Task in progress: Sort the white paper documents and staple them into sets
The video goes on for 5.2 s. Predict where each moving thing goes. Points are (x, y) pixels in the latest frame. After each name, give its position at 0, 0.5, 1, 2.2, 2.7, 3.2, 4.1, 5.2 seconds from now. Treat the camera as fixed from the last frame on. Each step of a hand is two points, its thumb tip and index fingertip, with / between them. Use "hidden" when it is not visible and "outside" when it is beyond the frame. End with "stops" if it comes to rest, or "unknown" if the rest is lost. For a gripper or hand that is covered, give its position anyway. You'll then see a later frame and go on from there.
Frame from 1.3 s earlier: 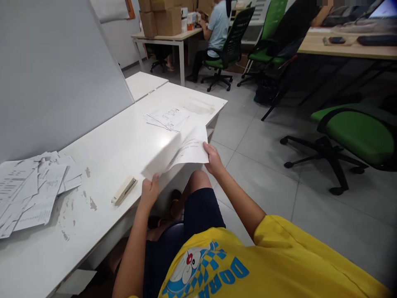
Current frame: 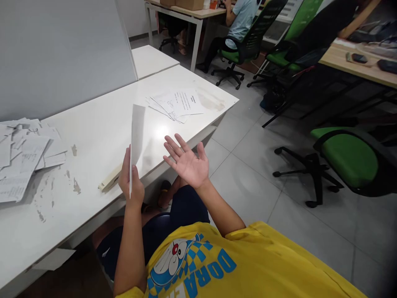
white sheets with columns of small text: (110, 147) (85, 142) (76, 155) (34, 155) outside (139, 143) (169, 164) (166, 172)
right hand: (199, 140)/(174, 133) (203, 143)/(172, 135) (206, 148)/(173, 138) (132, 276)/(117, 246) (116, 270)/(125, 232) (136, 218)/(145, 174) (189, 159)/(187, 152) (188, 160)/(185, 156)

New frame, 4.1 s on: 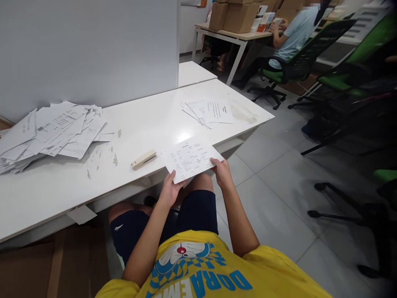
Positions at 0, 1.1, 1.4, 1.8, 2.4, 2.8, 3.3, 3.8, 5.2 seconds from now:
white sheets with columns of small text: (191, 158) (186, 164) (187, 164) (186, 162) (183, 162) (181, 159) (181, 160) (180, 160) (15, 129)
left hand: (176, 170)/(179, 167) (172, 170)/(171, 167) (172, 169)/(172, 166) (173, 169)/(173, 166) (164, 173)/(162, 171) (151, 161)/(144, 149) (149, 157)/(149, 152) (148, 157)/(148, 148) (153, 169)/(153, 159)
right hand: (211, 158)/(211, 152) (210, 158)/(207, 155) (210, 156)/(208, 156) (208, 160)/(204, 155) (203, 156)/(199, 153) (200, 152)/(197, 150) (201, 153)/(198, 150) (200, 153)/(196, 151) (64, 101)/(79, 104)

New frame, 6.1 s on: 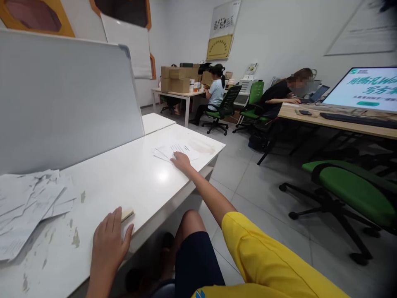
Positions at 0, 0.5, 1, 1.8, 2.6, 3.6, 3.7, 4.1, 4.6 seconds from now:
white sheets with bold title and paragraph: (183, 151) (183, 151) (183, 151) (178, 151) (167, 185) (171, 198) (173, 201) (171, 206) (172, 211)
cream stapler: (123, 217) (121, 216) (122, 216) (122, 215) (117, 224) stops
left hand: (129, 223)/(121, 205) (128, 222)/(120, 207) (127, 222)/(120, 207) (126, 222)/(119, 206) (173, 221)/(170, 210) (169, 214)/(174, 214) (171, 216)/(176, 215) (168, 217)/(177, 222) (166, 220)/(172, 219)
right hand: (171, 158)/(173, 153) (170, 160)/(172, 152) (172, 159)/(172, 151) (174, 157)/(172, 150) (179, 196)/(173, 191) (192, 192)/(190, 187) (192, 198)/(188, 191) (190, 206)/(186, 196) (190, 209)/(185, 198)

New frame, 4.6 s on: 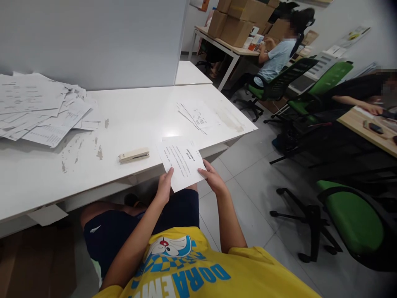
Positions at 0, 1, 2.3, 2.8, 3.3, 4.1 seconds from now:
white sheets with bold title and paragraph: (184, 162) (182, 164) (178, 168) (175, 169) (171, 169) (175, 155)
cream stapler: (134, 155) (134, 155) (134, 155) hidden hidden (143, 153)

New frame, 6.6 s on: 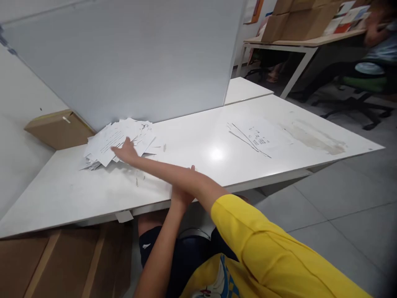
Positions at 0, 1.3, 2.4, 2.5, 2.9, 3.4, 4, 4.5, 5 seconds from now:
white sheets with sparse dark print: (256, 137) (263, 133) (263, 131) (262, 131) (264, 134) (262, 132) (262, 133) (263, 133) (220, 181)
cream stapler: hidden (193, 173) (193, 172) (193, 173) (193, 172) (192, 173) (191, 171) (190, 171) (183, 176)
left hand: (198, 182)/(196, 167) (194, 178)/(195, 165) (193, 178)/(195, 164) (193, 178)/(194, 164) (191, 177)/(192, 164) (190, 177)/(191, 165) (189, 177)/(190, 165) (188, 176)/(188, 164) (224, 196)/(222, 185)

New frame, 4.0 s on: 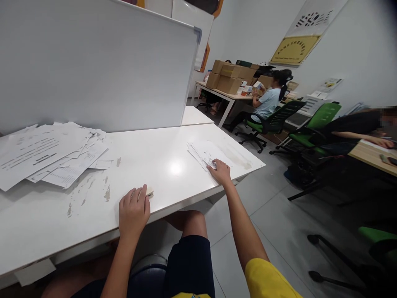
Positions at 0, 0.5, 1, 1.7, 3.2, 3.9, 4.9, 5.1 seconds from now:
white sheets with sparse dark print: (207, 155) (208, 155) (175, 201) (185, 220) (181, 200) (180, 202) (190, 196) (171, 167)
cream stapler: (147, 192) (146, 193) (137, 200) (137, 200) (143, 194) (145, 195) (144, 196) (140, 199)
left hand: (145, 199)/(146, 186) (143, 198)/(145, 184) (180, 216)/(179, 204) (173, 221)/(174, 214) (142, 197)/(146, 188) (141, 198)/(150, 190) (143, 198)/(151, 189) (149, 197)/(151, 187)
right hand: (208, 166)/(211, 162) (217, 162)/(217, 161) (189, 222)/(184, 208) (204, 210)/(202, 202) (178, 209)/(178, 204) (175, 212)/(177, 213) (195, 199)/(197, 198) (168, 179)/(171, 182)

